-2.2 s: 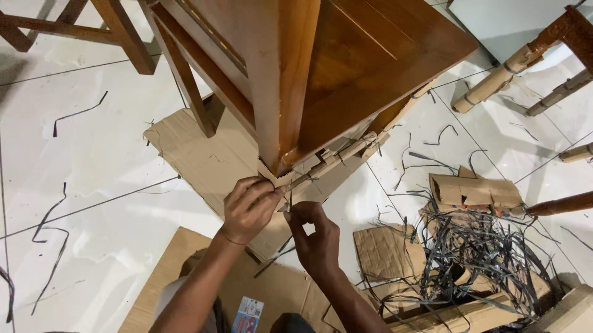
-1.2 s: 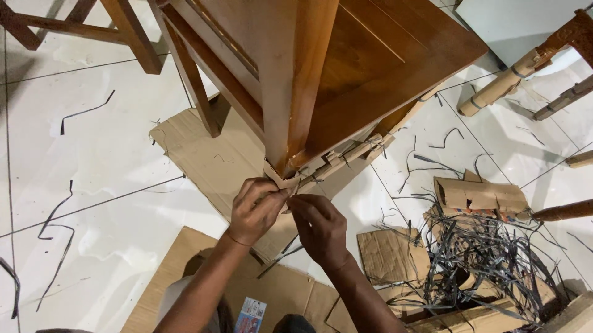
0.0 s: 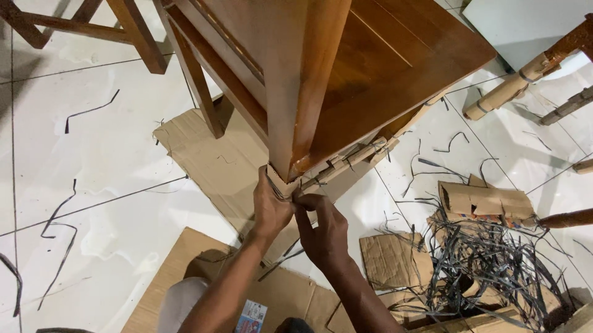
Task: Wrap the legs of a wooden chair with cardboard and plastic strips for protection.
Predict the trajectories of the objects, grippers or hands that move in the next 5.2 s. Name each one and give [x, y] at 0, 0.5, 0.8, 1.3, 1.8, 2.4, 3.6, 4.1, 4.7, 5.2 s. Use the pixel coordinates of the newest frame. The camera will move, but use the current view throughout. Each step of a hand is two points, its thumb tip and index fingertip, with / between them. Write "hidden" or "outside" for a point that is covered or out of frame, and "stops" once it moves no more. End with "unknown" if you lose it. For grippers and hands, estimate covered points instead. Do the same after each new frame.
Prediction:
left hand: [300, 189]/[279, 163] [294, 191]/[277, 163] [304, 185]/[279, 165] [298, 199]/[268, 164] [288, 221]/[283, 215] [279, 217]/[285, 222] [282, 198]/[282, 210] [278, 197]/[282, 209] [278, 207]/[287, 208] [272, 196]/[276, 210]
right hand: [297, 206]/[298, 201] [300, 207]/[290, 199] [297, 209]/[292, 205] [290, 200]/[283, 213] [289, 208]/[287, 221] [294, 208]/[292, 214] [299, 204]/[291, 202] [305, 199]/[292, 200] [301, 193]/[304, 202] [303, 207]/[291, 210]

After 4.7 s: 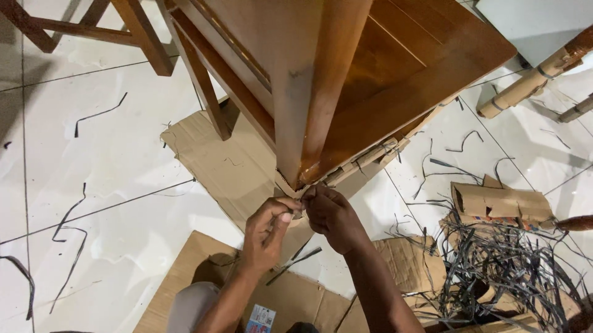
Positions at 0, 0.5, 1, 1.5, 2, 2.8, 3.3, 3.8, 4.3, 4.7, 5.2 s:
left hand: [285, 213]/[294, 214] [279, 201]/[283, 216] [276, 201]/[286, 214] [279, 217]/[287, 214] [286, 219]/[291, 217] [286, 201]/[294, 205] [289, 203]/[293, 204] [288, 201]/[291, 204] [286, 203]/[287, 202] [284, 205]/[289, 202] [284, 200]/[285, 198]
right hand: [309, 198]/[312, 207] [311, 213]/[298, 216] [313, 207]/[306, 206] [307, 211]/[301, 208] [294, 211]/[293, 204] [295, 206]/[295, 205] [298, 205]/[305, 210] [295, 203]/[295, 206] stops

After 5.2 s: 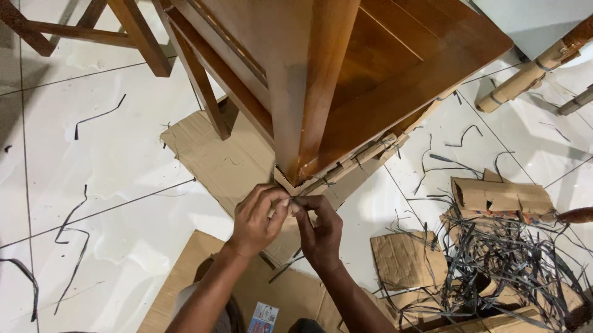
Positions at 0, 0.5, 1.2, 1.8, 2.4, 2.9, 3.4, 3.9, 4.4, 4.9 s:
black plastic strip: hidden hidden hidden hidden hidden hidden [443, 293] [449, 311] [407, 290] [344, 293]
folded cardboard sleeve: [289, 189] [289, 189] [289, 189] [295, 203] [288, 192] [297, 197] stops
left hand: [284, 197]/[286, 196] [283, 197]/[285, 195] [287, 196]/[285, 196] [302, 204]/[274, 176] [303, 195]/[286, 173] [298, 220]/[270, 196] [334, 290]/[341, 277] [349, 303]/[351, 301] [355, 304]/[357, 294] [333, 267]/[341, 270]
right hand: [295, 203]/[295, 203] [302, 207]/[302, 210] [298, 223]/[300, 233] [291, 239]/[295, 251] [319, 264]/[324, 273] [387, 278]/[385, 284] [429, 303]/[437, 301] [442, 317]/[438, 319] [392, 295]/[387, 306] [349, 308]/[349, 313]

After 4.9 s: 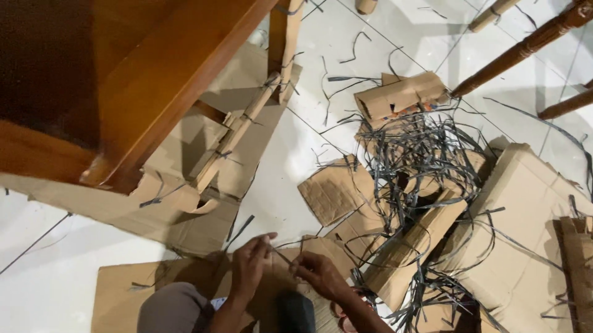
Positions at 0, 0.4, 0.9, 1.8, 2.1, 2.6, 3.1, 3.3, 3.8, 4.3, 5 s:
black plastic strip: [284, 256] [262, 236] [249, 243] [206, 206] [200, 208] [192, 212] [171, 205] [136, 200] [190, 218] [200, 207] [194, 218]
black plastic strip: hidden [286, 248] [173, 305] stops
folded cardboard sleeve: [169, 194] [169, 194] [169, 194] [166, 201] [148, 204] [169, 200] [177, 195] stops
left hand: [264, 238]/[275, 235] [236, 230]/[249, 226] [245, 244]/[254, 242] [200, 211]/[170, 185] [162, 207]/[167, 192] [158, 198]/[156, 182] [153, 179]/[163, 178] [144, 194]/[150, 199] [175, 221]/[178, 218] [185, 219]/[187, 218] [192, 221]/[194, 221]
right hand: [292, 268]/[294, 272] [310, 236]/[310, 231] [246, 235]/[246, 229] [199, 216]/[202, 196] [162, 216]/[180, 190] [178, 210]/[196, 203] [189, 210]/[191, 186] [180, 212]/[185, 183] [186, 217]/[198, 195] [204, 215]/[203, 213] [195, 240]/[195, 244]

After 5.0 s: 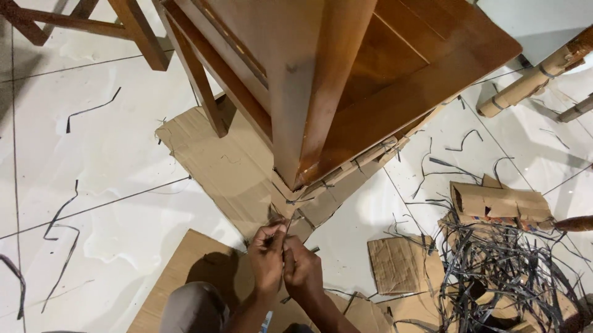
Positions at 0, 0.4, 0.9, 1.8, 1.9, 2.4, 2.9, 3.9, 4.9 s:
left hand: [282, 228]/[282, 229] [282, 230]/[287, 235] [280, 238]/[280, 235] [280, 224]/[284, 232] [281, 225]/[285, 230] [281, 228]/[285, 229] [280, 232]/[283, 235] [268, 219]/[276, 217] [279, 232]/[281, 232]
right hand: [288, 245]/[284, 249] [280, 258]/[280, 261] [283, 232]/[282, 226] [293, 240]/[293, 246] [293, 242]/[292, 247] [284, 238]/[288, 232] [292, 234]/[283, 220] [290, 226]/[287, 225] [291, 231]/[291, 228]

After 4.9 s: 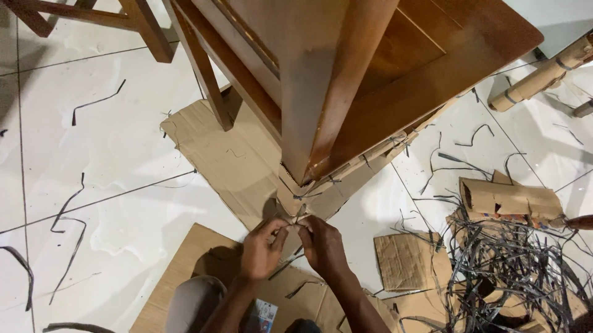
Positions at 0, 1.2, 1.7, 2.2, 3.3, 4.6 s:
left hand: [285, 228]/[287, 227] [278, 219]/[287, 221] [280, 216]/[285, 223] [279, 215]/[285, 221] [278, 234]/[284, 231] [290, 221]/[289, 219]
right hand: [298, 227]/[297, 224] [313, 195]/[311, 199] [320, 205]/[318, 215] [305, 222]/[306, 216] [304, 225]/[303, 231] [294, 223]/[291, 220]

